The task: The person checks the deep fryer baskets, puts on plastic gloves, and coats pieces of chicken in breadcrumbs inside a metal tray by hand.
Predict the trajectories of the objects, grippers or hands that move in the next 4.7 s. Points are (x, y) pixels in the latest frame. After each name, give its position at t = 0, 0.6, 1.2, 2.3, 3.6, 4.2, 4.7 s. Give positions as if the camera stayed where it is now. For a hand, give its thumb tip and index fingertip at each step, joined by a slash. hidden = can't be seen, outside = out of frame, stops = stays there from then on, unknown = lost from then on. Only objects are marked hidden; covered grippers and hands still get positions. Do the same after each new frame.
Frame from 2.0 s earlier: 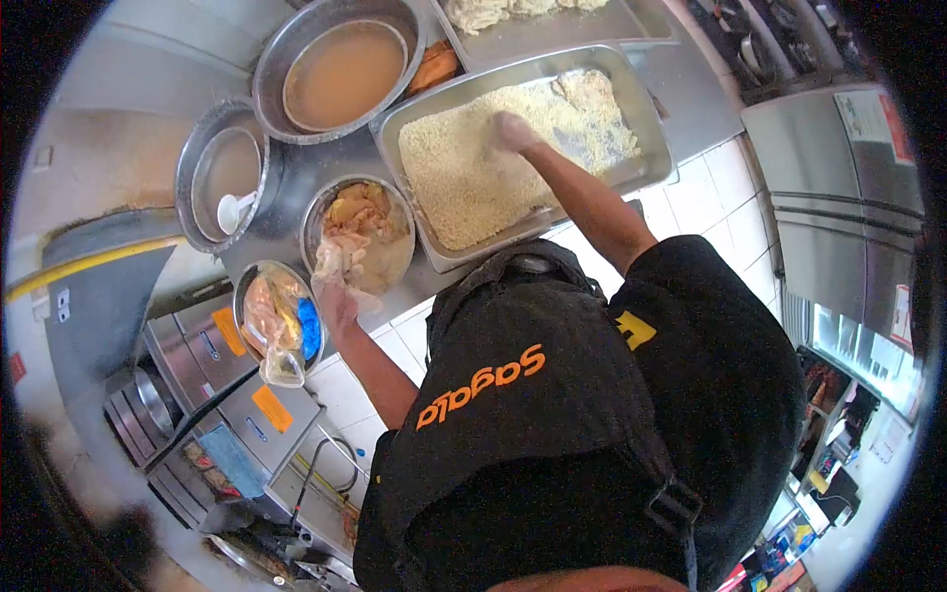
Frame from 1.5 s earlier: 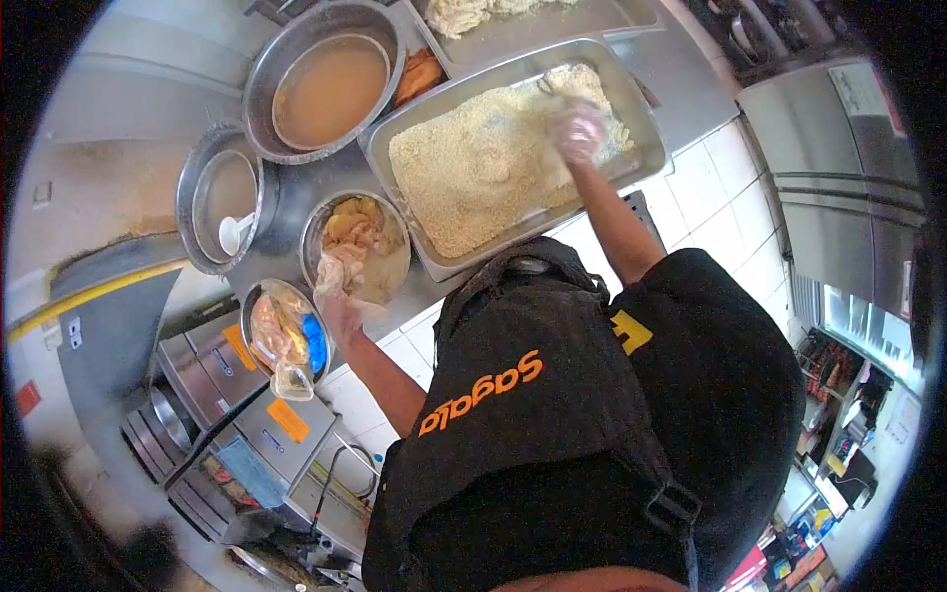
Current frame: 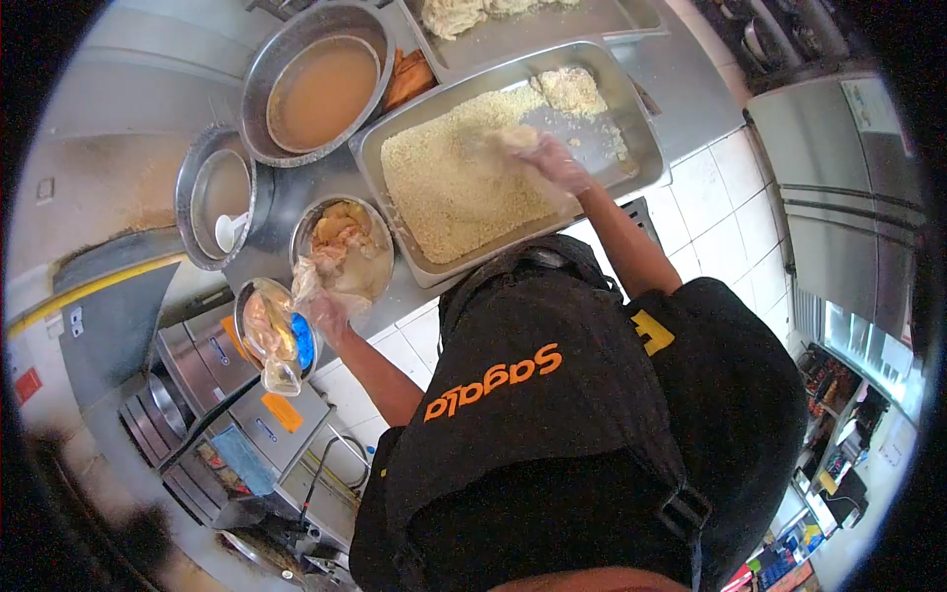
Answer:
chicken piece: (518, 139) (594, 123) stops
chicken piece: (321, 266) (322, 276) (356, 231) (454, 198) (456, 178) (454, 186) (459, 144)
chicken piece: hidden hidden hidden hidden (327, 256) (342, 247) (347, 253)
left hand: (319, 281)/(308, 273) (315, 283)/(312, 273) (342, 250)/(338, 230) (383, 268)/(378, 267) (335, 258)/(332, 240) (339, 272)/(339, 260) (342, 270)/(338, 256)
right hand: (511, 150)/(505, 138) (508, 182)/(516, 172) (458, 179)/(454, 171) (516, 189)/(522, 188) (422, 169)/(430, 156) (437, 199)/(448, 183) (457, 168)/(459, 153)

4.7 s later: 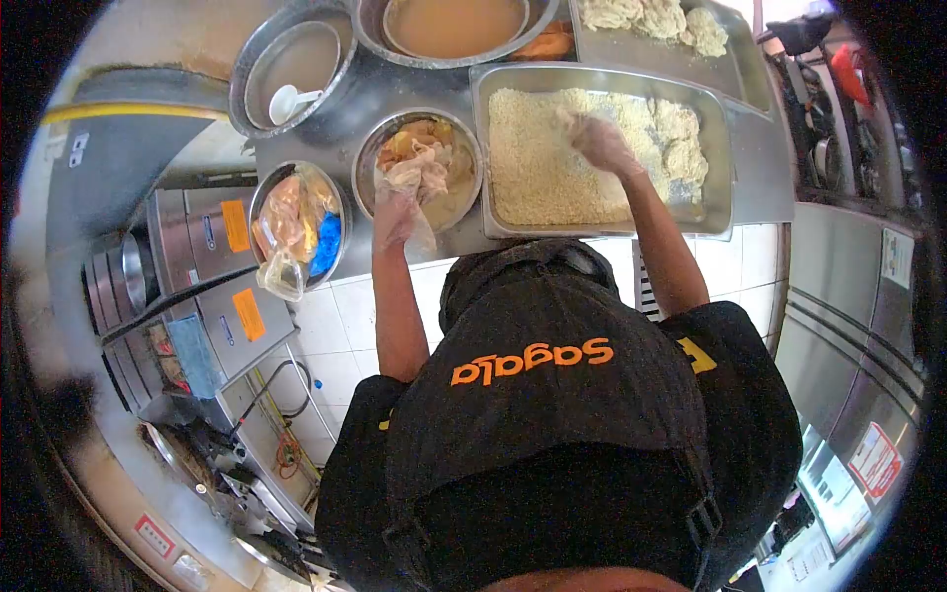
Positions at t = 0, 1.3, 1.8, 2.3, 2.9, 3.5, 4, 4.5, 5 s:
chicken piece: (577, 121) (570, 121) (579, 118) (576, 138) (567, 136) (580, 145) (691, 195) stops
chicken piece: (422, 172) (411, 170) (404, 184) (393, 182) (386, 184) (391, 174) (382, 180) (379, 179) (504, 137)
left hand: (411, 186)/(408, 171) (407, 188)/(409, 180) (400, 179)/(407, 172) (391, 194)/(393, 187) (380, 212)/(379, 205) (389, 189)/(391, 188) (371, 202)/(368, 204) (391, 181)/(382, 169) (518, 139)/(513, 123)
right hand: (572, 141)/(575, 129) (556, 126)/(566, 118) (570, 133)/(571, 120) (561, 189)/(563, 176) (557, 134)/(564, 127) (582, 154)/(583, 149) (699, 186)/(698, 182) (551, 137)/(555, 128) (570, 133)/(581, 124)

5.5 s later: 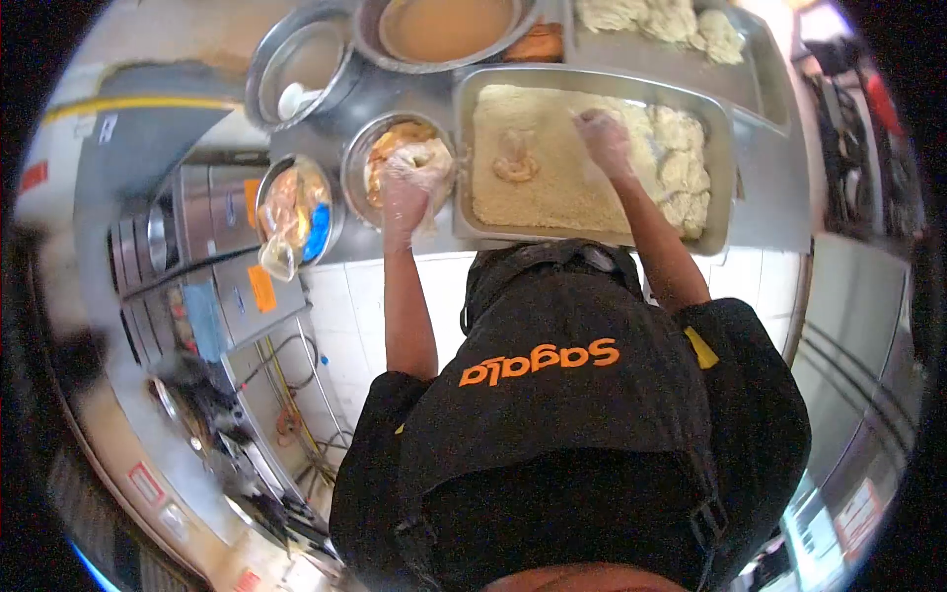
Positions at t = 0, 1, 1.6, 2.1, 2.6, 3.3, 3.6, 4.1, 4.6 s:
chicken piece: (515, 157) (515, 157) (515, 157) (515, 157) (507, 160) (517, 160) (523, 169) (531, 136) (518, 163)
left hand: (439, 166)/(434, 153) (341, 158)/(363, 136) (416, 178)/(408, 167) (415, 177)/(411, 175) (396, 182)/(395, 182) (385, 191)/(382, 190) (390, 178)/(389, 172) (379, 180)/(381, 167) (370, 179)/(374, 168)
right hand: (574, 119)/(579, 121) (414, 239)/(427, 232) (620, 118)/(618, 114) (487, 100)/(489, 104) (485, 148)/(500, 139) (489, 159)/(516, 135) (514, 187)/(515, 168) (561, 189)/(575, 180) (504, 156)/(506, 148)

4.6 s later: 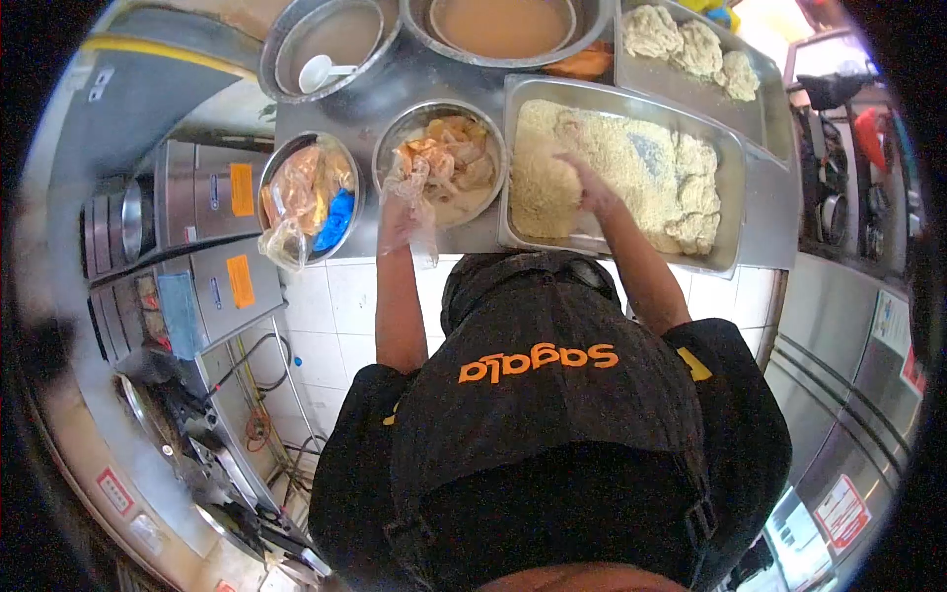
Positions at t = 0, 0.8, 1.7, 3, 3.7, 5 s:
chicken piece: (559, 170) (562, 137) (567, 164) (585, 157) (640, 154) (692, 157)
chicken piece: (425, 163) (426, 179) (400, 160) (432, 156) (432, 157) (444, 151)
left hand: (427, 166)/(427, 155) (436, 169)/(431, 155) (416, 173)/(402, 161) (438, 166)/(434, 154) (427, 169)/(418, 155) (472, 154)/(467, 142)
right hand: (557, 162)/(551, 155) (547, 138)/(566, 125) (573, 192)/(568, 180) (576, 152)/(587, 148) (647, 162)/(636, 152) (583, 159)/(582, 156)

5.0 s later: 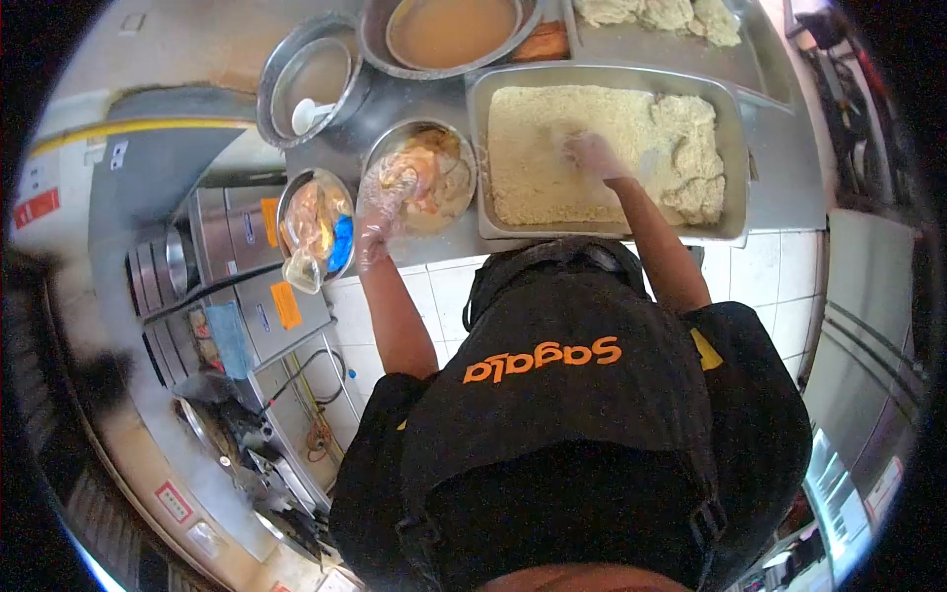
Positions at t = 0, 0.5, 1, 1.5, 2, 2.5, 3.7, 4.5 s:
chicken piece: (413, 167) (541, 144) (547, 166) (546, 157) (546, 149) (553, 171) (529, 166) (551, 127)
chicken piece: hidden hidden hidden hidden (419, 193) (409, 184) (411, 176) (411, 173)
left hand: (414, 170)/(412, 159) (549, 150)/(553, 146) (432, 192)/(411, 182) (440, 199)/(435, 203) (429, 207)/(426, 203) (408, 181)/(415, 173) (404, 188)/(403, 179) (409, 198)/(406, 183)
right hand: (558, 145)/(560, 142) (620, 140)/(621, 134) (561, 88)/(553, 91) (510, 146)/(522, 134) (520, 141)/(533, 129) (544, 187)/(565, 171) (527, 156)/(517, 167) (535, 124)/(545, 106)

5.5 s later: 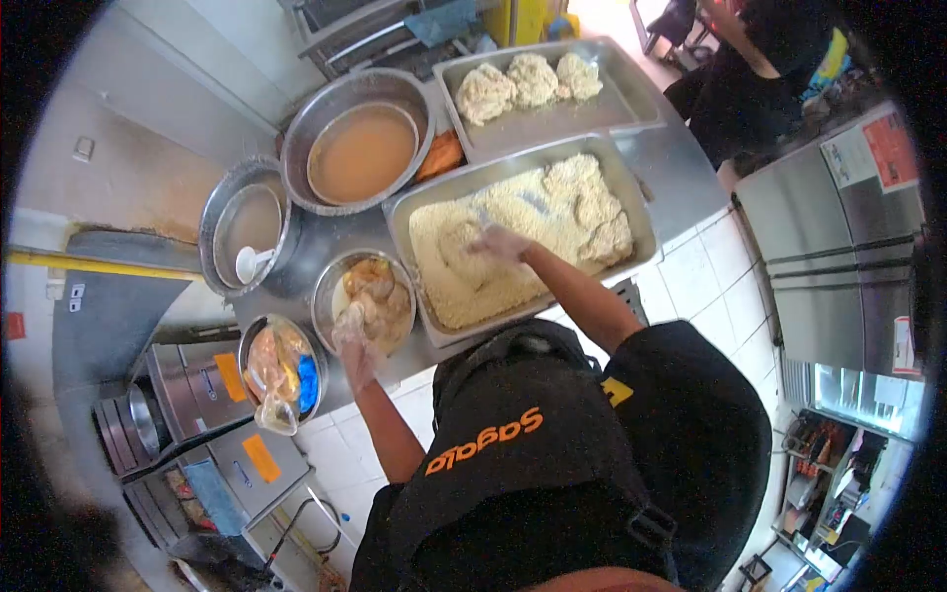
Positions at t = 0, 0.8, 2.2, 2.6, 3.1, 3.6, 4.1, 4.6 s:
chicken piece: (466, 244) (478, 232) (595, 203) stops
chicken piece: (360, 317) (363, 322) (344, 316) (346, 309) (430, 235) (462, 260) (462, 260) hidden
left hand: (348, 335)/(353, 325) (367, 312)/(365, 306) (354, 314)/(343, 303) (349, 317)/(344, 303) (427, 249)/(431, 234) (371, 308)/(348, 305) (398, 316)/(395, 314) (374, 307)/(367, 289)
right hand: (475, 258)/(467, 246) (449, 296)/(449, 294) (599, 187)/(608, 178) (437, 264)/(430, 241) (491, 219)/(494, 206) (488, 240)/(498, 230) (517, 272)/(513, 266) (419, 217)/(421, 213)

